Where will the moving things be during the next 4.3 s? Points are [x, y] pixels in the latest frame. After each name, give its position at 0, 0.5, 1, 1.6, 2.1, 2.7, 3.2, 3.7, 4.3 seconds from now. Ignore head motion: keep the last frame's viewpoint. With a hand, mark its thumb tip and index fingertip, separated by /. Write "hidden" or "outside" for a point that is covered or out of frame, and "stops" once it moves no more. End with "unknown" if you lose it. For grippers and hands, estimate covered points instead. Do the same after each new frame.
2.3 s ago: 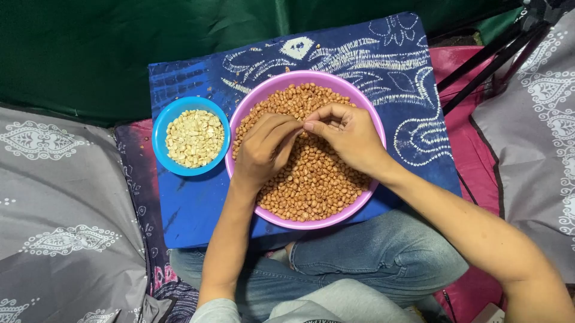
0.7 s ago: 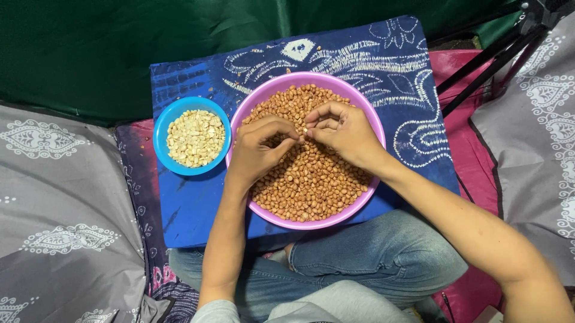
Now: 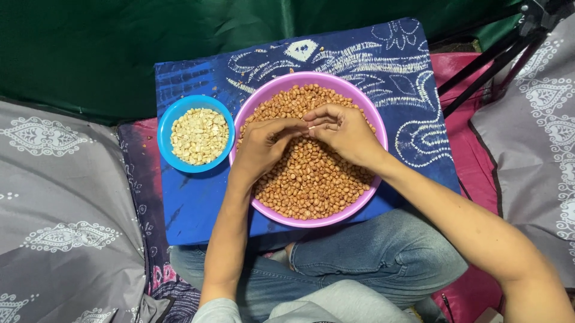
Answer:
peanut: [308, 127] [309, 134] [296, 141] [203, 135] hidden hidden hidden hidden hidden
left hand: [298, 134]/[305, 128] [306, 141]/[308, 129] [287, 152]/[290, 144] [198, 141]/[198, 135] [204, 149]/[202, 139] [244, 166]/[242, 142] [281, 151]/[274, 109] [281, 129]/[278, 105] [298, 152]/[302, 129]
right hand: [310, 134]/[308, 114] [310, 140]/[305, 116] [301, 138]/[297, 120] [211, 132]/[201, 122] [243, 156]/[234, 156] [327, 145]/[305, 131] [317, 165]/[308, 130] [326, 126]/[307, 114] [316, 151]/[304, 143]

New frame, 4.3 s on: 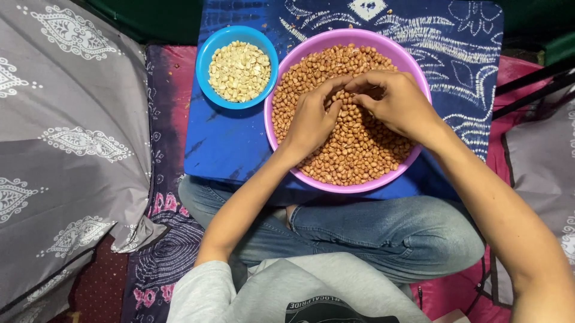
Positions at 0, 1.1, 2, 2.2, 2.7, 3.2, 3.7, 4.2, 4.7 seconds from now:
left hand: [337, 102]/[350, 78] [342, 110]/[357, 94] [337, 104]/[354, 88] [338, 101]/[352, 88] [325, 101]/[345, 94] [330, 108]/[345, 95] [319, 105]/[340, 97] [339, 114]/[343, 113] [357, 112]/[362, 110]
right hand: [359, 102]/[350, 90] [369, 119]/[362, 96] [375, 116]/[362, 96] [366, 121]/[352, 106] [360, 112]/[351, 101] [358, 119]/[347, 108] [384, 110]/[375, 97] [370, 122]/[361, 105] [366, 114]/[368, 92]

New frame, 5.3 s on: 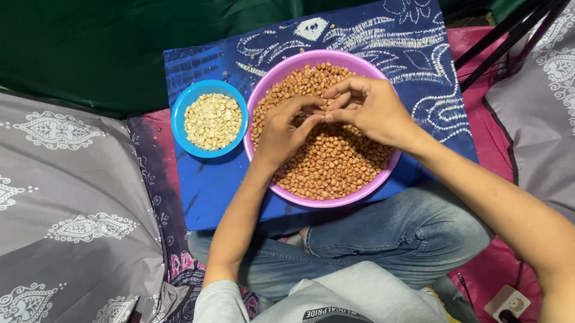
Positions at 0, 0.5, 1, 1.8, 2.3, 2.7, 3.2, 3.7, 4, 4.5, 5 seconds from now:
peanut: [325, 113] [327, 111] [323, 102] [316, 106] [308, 108] [308, 108] [308, 107] [311, 106] [314, 109] [317, 111] [320, 108]
left hand: [324, 114]/[323, 102] [318, 111]/[323, 113] [318, 104]/[321, 101] [315, 115]/[313, 104] [313, 113]/[314, 106] [316, 117]/[310, 93] [315, 119]/[313, 100] [313, 118]/[311, 94] [314, 120]/[308, 96] [314, 119]/[308, 94] [316, 113]/[311, 101]
right hand: [330, 120]/[328, 93] [329, 118]/[332, 100] [325, 107]/[327, 88] [323, 107]/[317, 98] [326, 111]/[312, 108] [325, 108]/[311, 108] [326, 113]/[313, 106] [324, 112]/[314, 102] [324, 113]/[314, 99] [324, 111]/[319, 97] [328, 106]/[326, 97]

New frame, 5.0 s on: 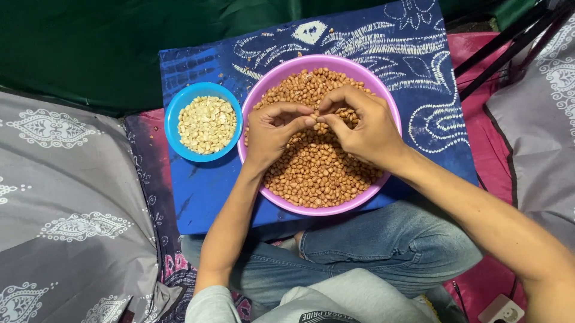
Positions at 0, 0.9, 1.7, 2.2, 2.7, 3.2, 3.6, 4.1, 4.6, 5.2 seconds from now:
left hand: [311, 121]/[306, 108] [310, 118]/[312, 115] [315, 117]/[317, 111] [312, 119]/[309, 114] [312, 116]/[311, 106] [318, 117]/[319, 110] [314, 115]/[317, 109] [313, 116]/[316, 113] stops
right hand: [323, 115]/[320, 106] [316, 120]/[322, 92] [317, 122]/[321, 98] [321, 118]/[322, 114] [328, 115]/[328, 102] [325, 121]/[331, 92] [326, 120]/[332, 84] [326, 122]/[333, 84] [323, 119]/[327, 86] [321, 120]/[326, 91]

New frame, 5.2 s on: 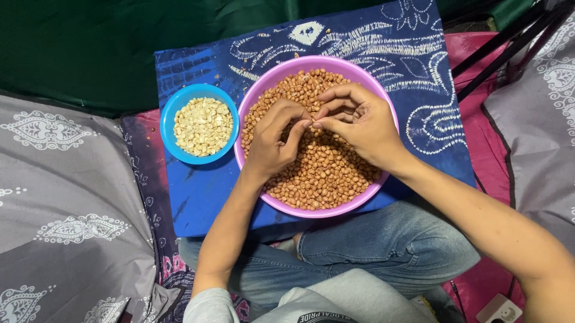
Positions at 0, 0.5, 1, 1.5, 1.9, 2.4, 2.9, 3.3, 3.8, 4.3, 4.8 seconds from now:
right hand: [317, 123]/[322, 94] [314, 123]/[319, 93] [311, 125]/[317, 93] [316, 126]/[322, 89] [313, 128]/[319, 91] [309, 123]/[315, 103] [309, 120]/[313, 98] [317, 115]/[326, 81] [323, 118]/[327, 80] [325, 122]/[318, 88] [325, 124]/[323, 84]

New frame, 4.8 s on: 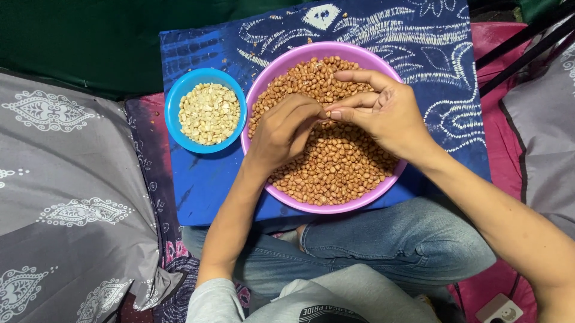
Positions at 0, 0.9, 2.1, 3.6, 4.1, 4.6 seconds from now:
right hand: [337, 116]/[338, 72] [333, 108]/[345, 69] [338, 107]/[343, 78] [330, 113]/[345, 76] [328, 114]/[342, 81] [328, 115]/[339, 86]

